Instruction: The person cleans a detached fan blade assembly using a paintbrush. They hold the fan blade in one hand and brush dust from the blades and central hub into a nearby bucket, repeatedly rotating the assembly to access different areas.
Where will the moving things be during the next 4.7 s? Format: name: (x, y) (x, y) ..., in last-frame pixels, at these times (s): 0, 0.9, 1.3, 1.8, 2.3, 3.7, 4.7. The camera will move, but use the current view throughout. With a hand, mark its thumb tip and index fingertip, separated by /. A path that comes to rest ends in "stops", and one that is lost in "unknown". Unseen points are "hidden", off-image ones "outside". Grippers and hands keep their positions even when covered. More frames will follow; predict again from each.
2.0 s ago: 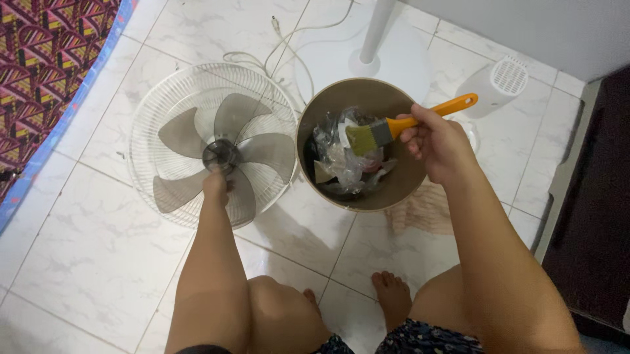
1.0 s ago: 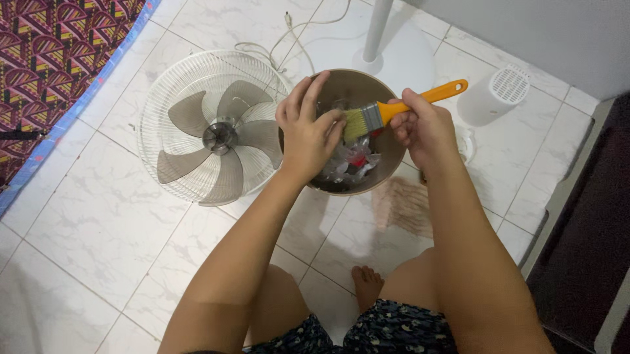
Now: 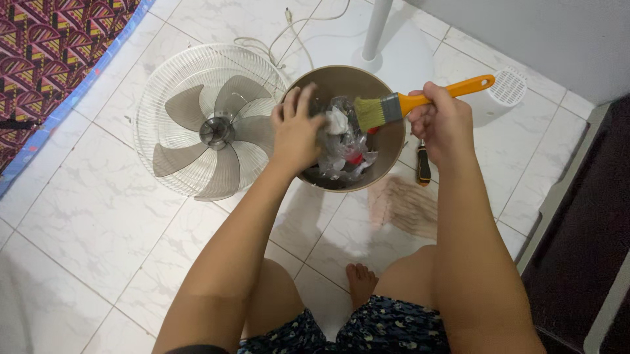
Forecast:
orange-handled paintbrush: (415, 101) (404, 108) (413, 107) (404, 108) (414, 106) (407, 108) (382, 118)
left hand: (324, 136)/(322, 130) (329, 120)/(331, 109) (321, 121)/(322, 113) (334, 114)/(337, 106) (320, 127)/(317, 121) (353, 136)/(342, 123) (332, 112)/(331, 102)
right hand: (430, 85)/(414, 96) (419, 92)/(404, 100) (425, 92)/(415, 105) (418, 95)/(405, 105) (428, 92)/(416, 102) (422, 93)/(408, 104) (388, 122)/(374, 117)

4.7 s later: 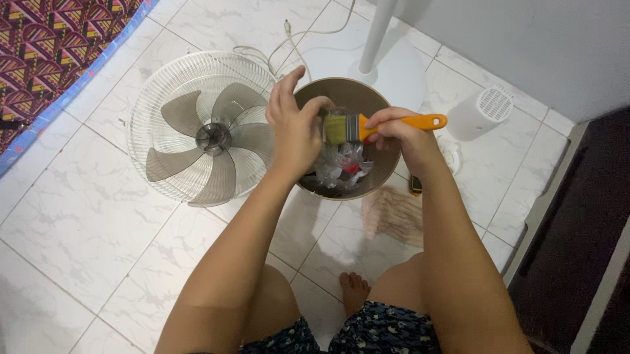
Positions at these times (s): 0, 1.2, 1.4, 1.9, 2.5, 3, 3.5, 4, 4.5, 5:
orange-handled paintbrush: (379, 125) (405, 113) (410, 109) (384, 116) (404, 106) (389, 111) (382, 112) (383, 109) (419, 96) (402, 108)
left hand: (331, 117)/(330, 108) (305, 133)/(305, 127) (321, 147)/(311, 133) (345, 125)/(347, 107) (326, 142)/(314, 127) (347, 133)/(345, 120) (359, 129)/(351, 117) (336, 128)/(328, 128) (350, 149)/(345, 121) (327, 159)/(329, 106)
right hand: (385, 129)/(372, 124) (400, 120)/(397, 104) (400, 124)/(402, 101) (382, 127)/(374, 110) (413, 105)/(396, 99) (396, 97)/(379, 107) (387, 98)/(369, 110) (397, 93)/(374, 104) (425, 91)/(416, 88) (404, 109)/(394, 101)

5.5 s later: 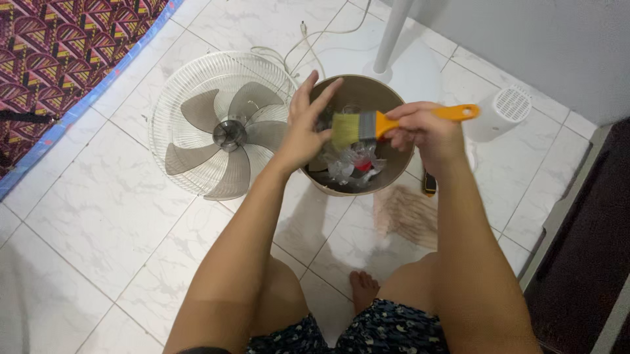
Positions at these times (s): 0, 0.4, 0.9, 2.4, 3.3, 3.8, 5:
orange-handled paintbrush: (398, 121) (395, 108) (406, 112) (413, 112) (409, 117) (408, 120) (434, 98)
left hand: (346, 133)/(340, 81) (287, 85)/(320, 80) (279, 84)/(312, 80) (333, 134)/(331, 126) (327, 109)/(327, 108) (361, 122)/(356, 114) (325, 96)/(345, 106)
right hand: (417, 117)/(404, 113) (406, 114)/(395, 106) (404, 112)/(395, 108) (435, 93)/(418, 107) (429, 97)/(418, 111) (428, 100)/(418, 113) (453, 93)/(437, 94)

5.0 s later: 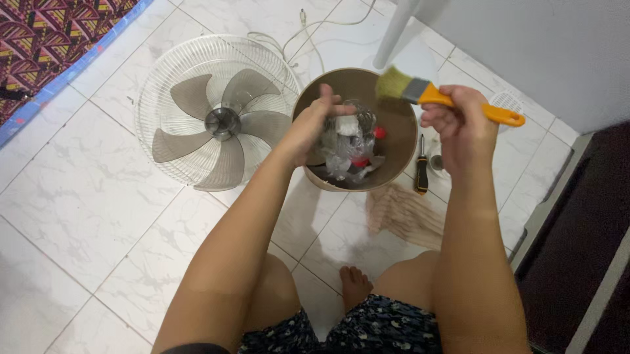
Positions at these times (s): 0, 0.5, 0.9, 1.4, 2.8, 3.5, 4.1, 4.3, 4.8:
orange-handled paintbrush: (442, 98) (406, 108) (401, 112) (416, 107) (417, 111) (439, 105) (399, 104) (408, 112) (373, 113)
translucent gray fan blade assembly: (222, 123) (222, 123) (222, 123) (222, 123) (219, 101) (205, 0) (304, 39) (288, 34) (319, 37)
left hand: (330, 89)/(348, 101) (307, 75)/(336, 88) (304, 75)/(346, 95) (292, 100)/(280, 79) (216, 108)/(217, 115) (204, 39)/(219, 43) (294, 69)/(301, 72) (282, 65)/(291, 67) (312, 67)/(320, 70)
right hand: (461, 94)/(445, 94) (422, 101)/(413, 100) (412, 102)/(404, 101) (424, 95)/(415, 96) (421, 102)/(414, 105) (450, 103)/(443, 81) (392, 103)/(392, 88) (405, 109)/(398, 101) (368, 109)/(367, 100)

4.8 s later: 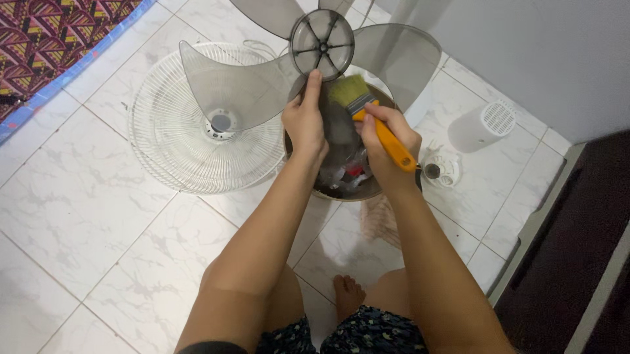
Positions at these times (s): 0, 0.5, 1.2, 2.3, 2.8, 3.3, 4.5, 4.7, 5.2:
orange-handled paintbrush: (373, 120) (374, 141) (388, 145) (369, 109) (355, 120) (420, 107) (351, 111) (354, 113) (362, 134)
translucent gray fan blade assembly: (322, 45) (306, 35) (282, 34) (342, 58) (318, 72) (281, 54) (291, 55) (283, 52) (257, 39)
left hand: (314, 74)/(322, 77) (300, 62)/(310, 66) (279, 63)/(289, 65) (306, 95)/(292, 97) (296, 92)/(291, 98) (272, 74)/(273, 83) (285, 76)/(286, 90) (277, 75)/(282, 88) (252, 63)/(260, 76)
right hand: (369, 115)/(368, 107) (372, 133)/(370, 132) (374, 128)/(378, 131) (362, 108)/(368, 97) (355, 109)/(353, 98) (433, 86)/(413, 88) (349, 110)/(346, 94) (355, 113)/(351, 101) (360, 124)/(354, 126)

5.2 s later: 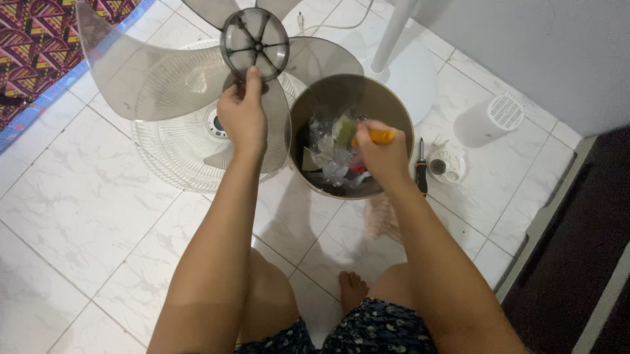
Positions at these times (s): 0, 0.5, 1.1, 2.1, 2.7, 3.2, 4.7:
orange-handled paintbrush: (364, 135) (347, 117) (363, 128) (378, 118) (379, 126) (353, 118) (384, 138)
translucent gray fan blade assembly: (255, 45) (285, 55) (276, 56) (271, 55) (265, 54) (293, 63) (256, 51)
left hand: (252, 68)/(260, 81) (278, 77)/(281, 91) (269, 78)/(281, 87) (264, 77)/(273, 85) (257, 78)/(269, 84) (284, 85)/(291, 93) (253, 76)/(266, 81)
right hand: (362, 125)/(355, 128) (344, 123)/(340, 104) (360, 127)/(355, 117) (377, 122)/(373, 108) (378, 122)/(372, 115) (348, 120)/(343, 107) (380, 128)/(372, 130)

